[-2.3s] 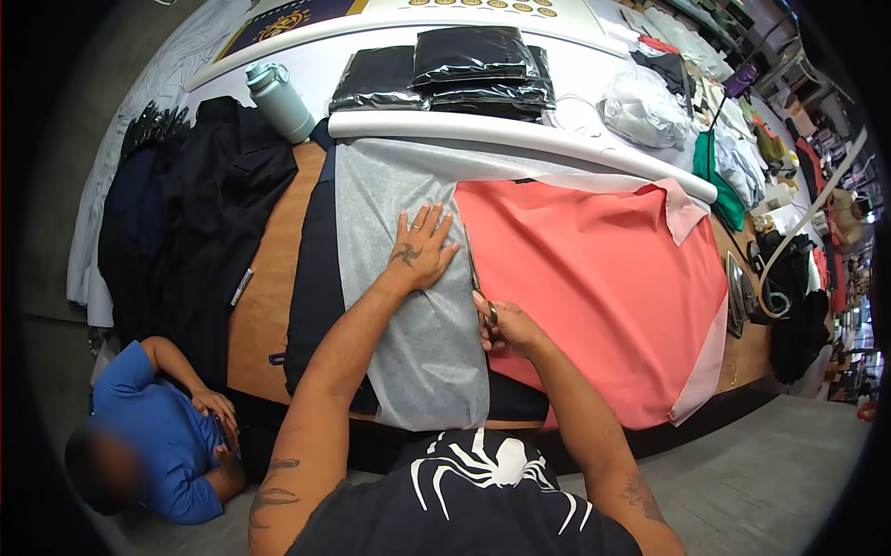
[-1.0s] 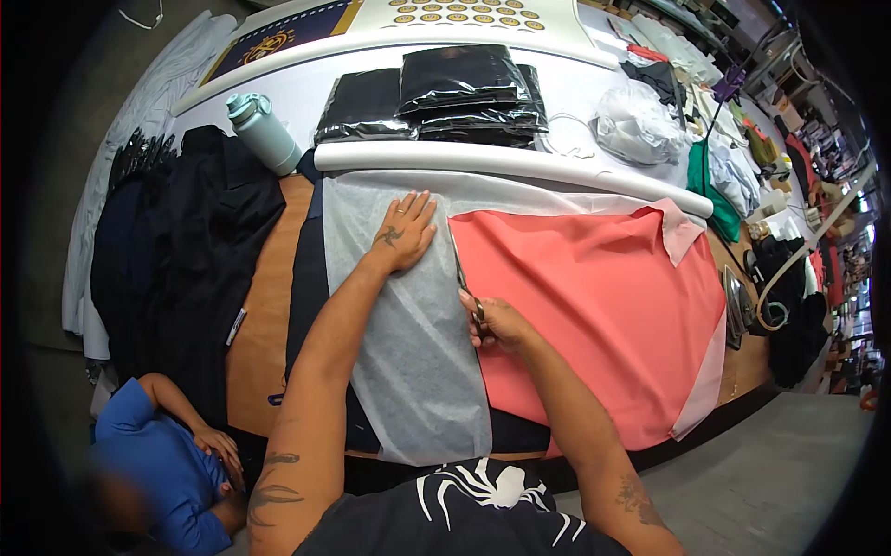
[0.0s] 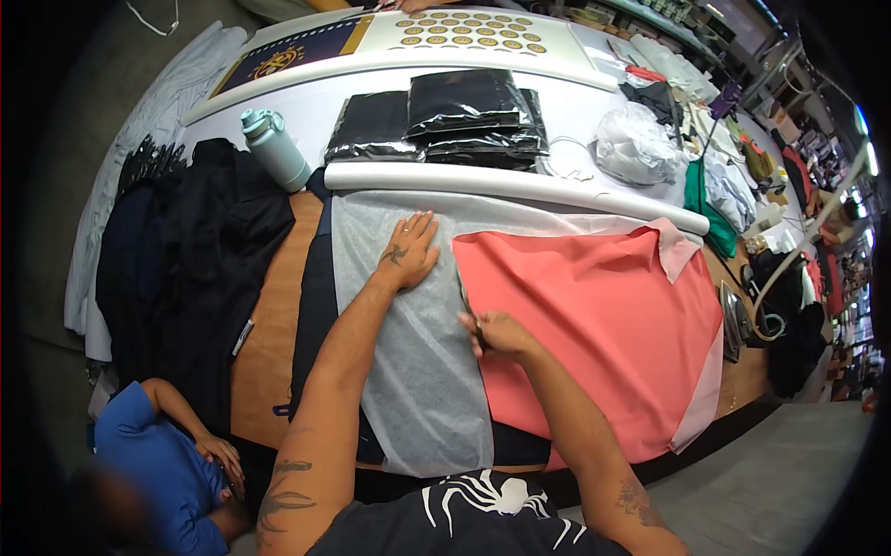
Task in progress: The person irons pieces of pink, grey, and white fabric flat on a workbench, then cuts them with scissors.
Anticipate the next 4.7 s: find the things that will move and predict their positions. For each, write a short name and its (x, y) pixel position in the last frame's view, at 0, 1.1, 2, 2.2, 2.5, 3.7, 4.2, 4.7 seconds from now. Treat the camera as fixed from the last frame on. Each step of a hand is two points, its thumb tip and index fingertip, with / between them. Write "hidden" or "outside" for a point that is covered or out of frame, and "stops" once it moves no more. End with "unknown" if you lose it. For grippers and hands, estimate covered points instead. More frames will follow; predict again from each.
metal tailor scissors: (468, 307) (713, 374) (710, 381) stops
roll of white interfacing fabric: (515, 183) (561, 194) (553, 119) (595, 120) (702, 164) (805, 197) (754, 174) hidden
left hand: (436, 249)/(435, 221) (434, 195)/(436, 180) (444, 146)/(450, 106) (487, 184)/(505, 93) unknown
right hand: (461, 318)/(476, 340) (705, 391)/(711, 390) (689, 165)/(681, 126) (752, 198)/(750, 160) (811, 257)/(822, 223) unknown

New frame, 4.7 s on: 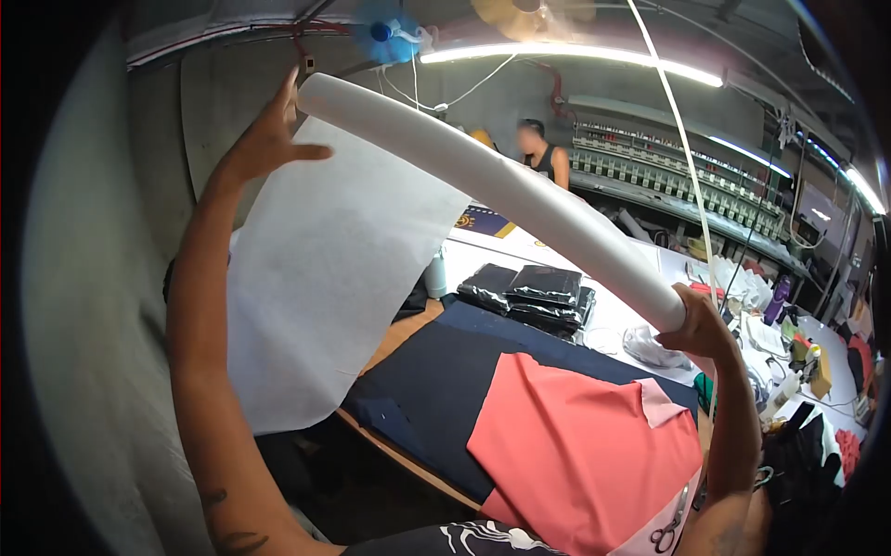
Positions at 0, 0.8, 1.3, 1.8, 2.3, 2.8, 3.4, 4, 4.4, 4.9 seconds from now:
roll of white interfacing fabric: (508, 188) (509, 230) (456, 214) (458, 220) (409, 257) (432, 274) (438, 260) (503, 277) (540, 290) (482, 294)
left hand: (332, 154)/(319, 85) (347, 204)/(373, 162) (304, 128)/(325, 98) (255, 206)/(275, 167) (259, 311)/(271, 279) (262, 316)/(274, 284) (273, 269)/(285, 231) (269, 255)/(288, 225) (287, 290)/(310, 259) (289, 287)/(303, 251)
right hand: (662, 343)/(665, 307) (647, 310)/(662, 286) (597, 366)/(609, 322) (635, 294)/(639, 253) (606, 253)/(598, 217) (611, 270)/(611, 241) (612, 285)/(611, 247) (618, 310)/(617, 276) (634, 292)/(647, 268) (646, 319)/(649, 288)

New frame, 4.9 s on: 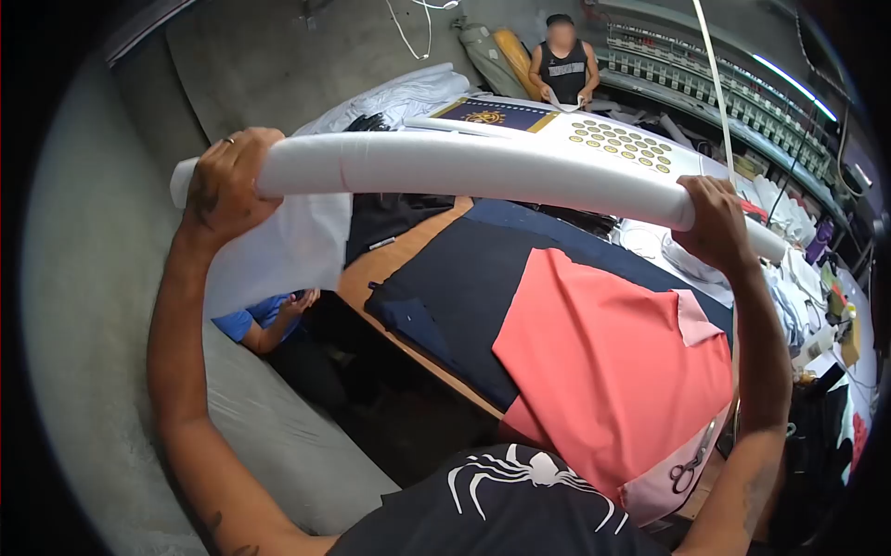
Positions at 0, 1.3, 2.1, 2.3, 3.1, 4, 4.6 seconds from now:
roll of white interfacing fabric: (480, 170) (546, 267) (457, 191) (458, 186) (429, 225) (457, 217) (457, 217)
left hand: (276, 190)/(283, 151) (415, 308)/(434, 305) (397, 259)/(389, 247) (396, 265)/(387, 251) (393, 273)/(379, 263) (527, 300)/(504, 292) (521, 281)/(518, 281)
right hand: (682, 215)/(685, 179) (633, 209)/(629, 192) (541, 294)/(551, 266) (540, 348)/(557, 326) (520, 383)/(537, 367) (669, 357)/(688, 342) (690, 474)/(701, 473)

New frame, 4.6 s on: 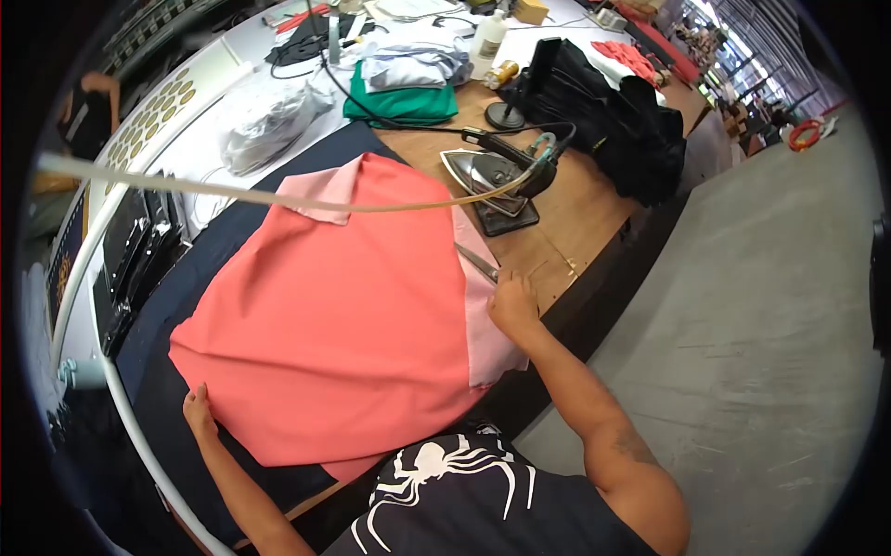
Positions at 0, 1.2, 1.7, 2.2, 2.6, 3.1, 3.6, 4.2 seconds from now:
metal tailor scissors: (489, 271) hidden hidden (575, 233) stops
coral pink fabric piece: (341, 320) (248, 325) (74, 221) (236, 298) (261, 310) (274, 314) stops
left hand: (200, 384)/(201, 384) (93, 402)/(98, 387) unknown
right hand: (502, 293)/(510, 277) (315, 124)/(308, 130) unknown

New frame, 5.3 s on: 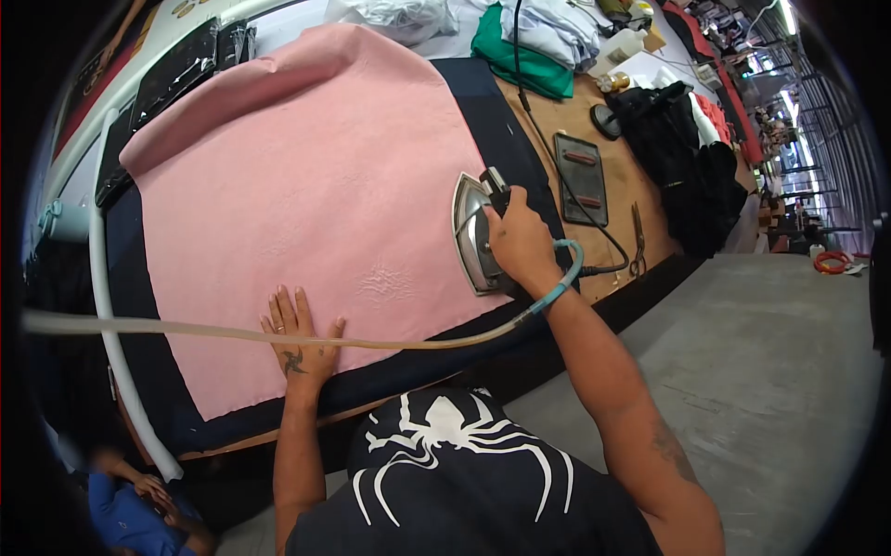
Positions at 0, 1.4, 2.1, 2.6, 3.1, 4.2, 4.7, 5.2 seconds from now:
steam iron with hose: (484, 234) (515, 252) (476, 198) (474, 203) hidden (496, 267) (482, 242) (478, 249)
right hand: (490, 216)/(515, 200) (523, 213)/(548, 195) (476, 161)/(505, 152) (475, 168)/(502, 160) unknown

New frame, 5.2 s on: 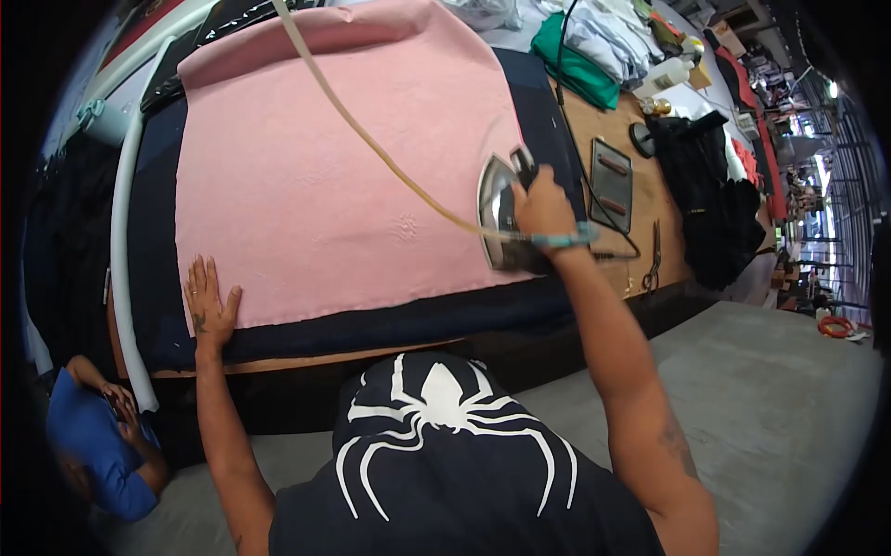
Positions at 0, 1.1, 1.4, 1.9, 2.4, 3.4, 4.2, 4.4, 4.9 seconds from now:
steam iron with hose: (507, 215) (475, 220) (476, 222) (471, 204) (471, 217) (471, 201) (439, 236) (433, 207) (439, 218)
right hand: (515, 186)/(541, 178) (484, 195)/(508, 185) (486, 202)/(512, 192) (478, 148)/(497, 152) (476, 163)/(500, 166) (479, 147)/(497, 139) (453, 188)/(468, 177) (443, 155)/(462, 149) (448, 171)/(468, 161)

